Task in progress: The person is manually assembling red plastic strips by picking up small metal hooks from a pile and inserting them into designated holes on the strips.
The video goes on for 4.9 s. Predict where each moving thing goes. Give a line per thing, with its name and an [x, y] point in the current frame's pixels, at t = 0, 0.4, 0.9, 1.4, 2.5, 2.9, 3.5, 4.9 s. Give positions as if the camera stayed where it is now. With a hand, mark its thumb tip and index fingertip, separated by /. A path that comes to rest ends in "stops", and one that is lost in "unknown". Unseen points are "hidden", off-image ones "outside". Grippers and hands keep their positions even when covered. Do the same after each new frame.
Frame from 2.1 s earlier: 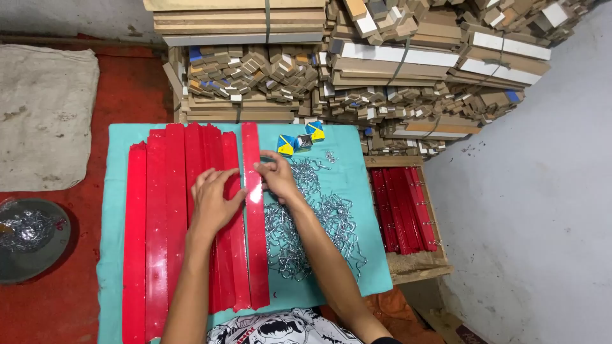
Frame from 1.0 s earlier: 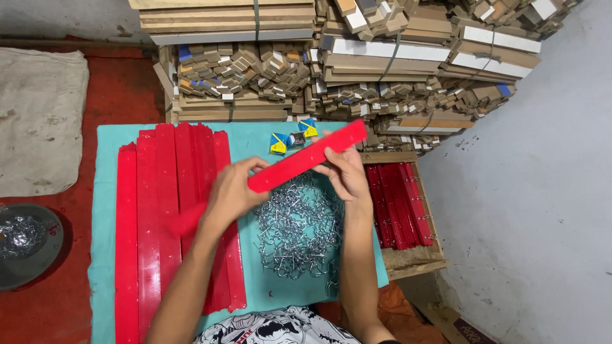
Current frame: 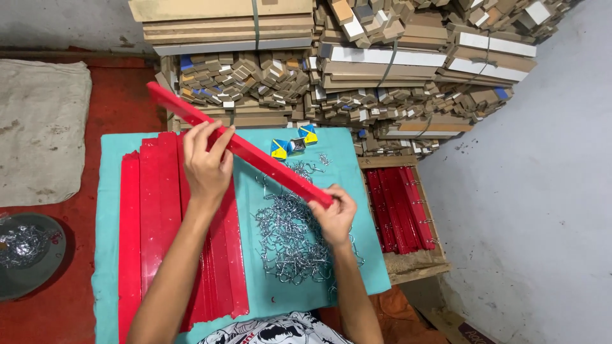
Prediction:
long red strip: [241, 146] [239, 163] [219, 158] [237, 161] [211, 199] [203, 202] [205, 204] [203, 220]
tiny metal screw eye: hidden hidden hidden hidden hidden [334, 162] [294, 177] [287, 192]
left hand: [223, 148]/[231, 128] [233, 145]/[232, 123] [249, 163]/[235, 146] [266, 185]/[196, 169] [252, 218]/[266, 184] [250, 204]/[258, 183] [260, 198]/[274, 179] [258, 210]/[269, 196]
right hand: [310, 205]/[323, 193] [278, 238]/[279, 205] [310, 169]/[310, 158] [323, 170]/[321, 165] [336, 164]/[333, 157] [334, 162]/[333, 163] [300, 176]/[294, 176] [290, 193]/[286, 194]

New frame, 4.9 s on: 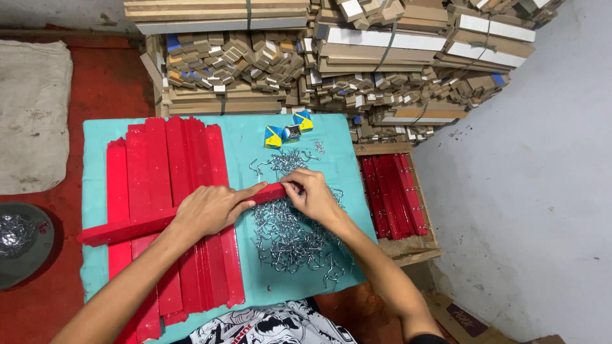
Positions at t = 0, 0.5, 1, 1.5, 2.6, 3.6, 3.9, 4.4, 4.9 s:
right hand: [284, 184]/[280, 184] [289, 188]/[285, 188] [285, 187]/[281, 185] [294, 180]/[275, 179] [288, 179]/[284, 174] [281, 198]/[287, 199] [289, 189]/[277, 186] [282, 189]/[282, 194] [286, 189]/[277, 186]

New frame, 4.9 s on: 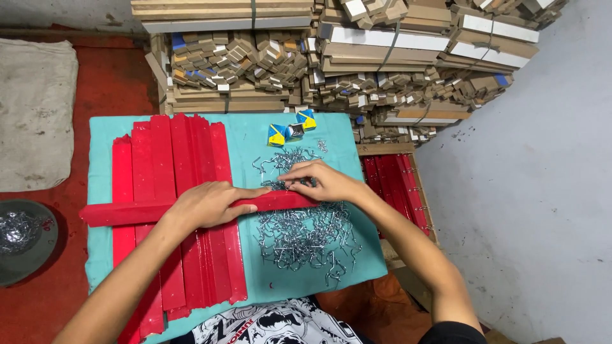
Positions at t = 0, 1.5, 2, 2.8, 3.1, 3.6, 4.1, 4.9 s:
right hand: [289, 186]/[281, 183] [286, 189]/[288, 189] [284, 184]/[289, 186] [283, 192]/[281, 190] [282, 192]/[286, 192] [298, 194]/[287, 195] [292, 201]/[295, 199] [292, 194]/[286, 194]

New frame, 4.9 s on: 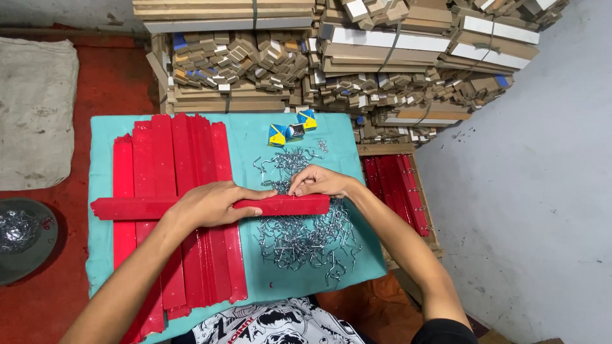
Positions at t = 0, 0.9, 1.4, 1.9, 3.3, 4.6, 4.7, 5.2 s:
long red strip: [210, 207] [199, 220] [194, 216] [200, 214] [198, 216] [199, 213] [200, 212] [194, 212]
bent metal hook: hidden [276, 164] [265, 155] [286, 181] hidden [285, 187] [288, 192] [284, 186]
left hand: [261, 213]/[274, 197] [253, 223]/[262, 208] [247, 218]/[258, 200] [244, 213]/[258, 194] [254, 215]/[263, 200] [253, 207]/[264, 189] stops
right hand: [293, 195]/[287, 195] [278, 167]/[274, 163] [271, 161]/[260, 153] [293, 171]/[288, 168] [270, 196]/[265, 197] [285, 191]/[281, 188] [284, 199]/[285, 187] [287, 206]/[276, 208]

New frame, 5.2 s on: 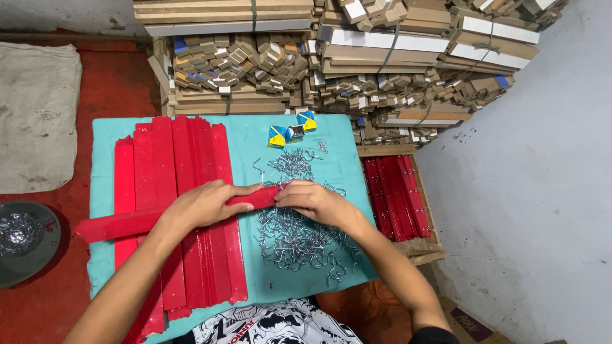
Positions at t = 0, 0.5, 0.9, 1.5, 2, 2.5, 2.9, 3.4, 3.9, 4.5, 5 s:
long red strip: [194, 212] [203, 214] [200, 211] [207, 217] [199, 212] [221, 216] [209, 214] [212, 213] [211, 216] [216, 215] [208, 218]
left hand: [250, 206]/[260, 188] [253, 213]/[261, 194] [249, 205]/[257, 186] [257, 215]/[265, 195] [248, 204]/[255, 185] [266, 214]/[276, 202] [252, 208]/[260, 188] [264, 207]/[271, 189] [262, 214]/[269, 194] [269, 211]/[272, 199] [254, 211]/[261, 190]
right hand: [286, 205]/[275, 208] [283, 177]/[280, 175] [297, 202]/[293, 197] [282, 179]/[289, 179] [292, 200]/[292, 195] [270, 199]/[270, 194] [293, 173]/[297, 170] [278, 199]/[274, 201] [287, 180]/[284, 182] [271, 203]/[267, 201] [296, 177]/[291, 177]

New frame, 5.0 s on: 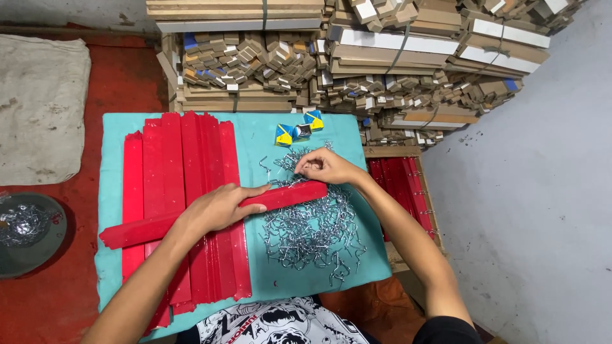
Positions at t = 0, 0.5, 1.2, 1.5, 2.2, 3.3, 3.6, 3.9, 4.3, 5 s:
long red strip: [215, 214] [220, 213] [219, 209] [220, 204] [225, 203] [278, 201] [275, 204] [273, 201] [270, 200] [275, 192]
bent metal hook: [294, 180] [296, 182] [301, 185] [306, 209] hidden hidden hidden hidden hidden hidden
tiny metal screw eye: hidden hidden hidden hidden hidden hidden hidden hidden [330, 146] [317, 137]
left hand: [261, 208]/[268, 188] [268, 207]/[272, 189] [268, 204]/[274, 186] [266, 196]/[271, 179] [261, 212]/[272, 181] [229, 216]/[212, 211] [225, 219]/[207, 214] [224, 215]/[205, 212] [225, 212]/[206, 209] [221, 204]/[199, 202]
right hand: [303, 176]/[298, 176] [294, 199]/[292, 201] [301, 188]/[308, 188] [309, 209]/[310, 207] [303, 187]/[301, 175] [347, 171]/[342, 168] [331, 148]/[327, 142] [329, 149]/[327, 147] [332, 149]/[329, 141] [324, 143]/[316, 137]

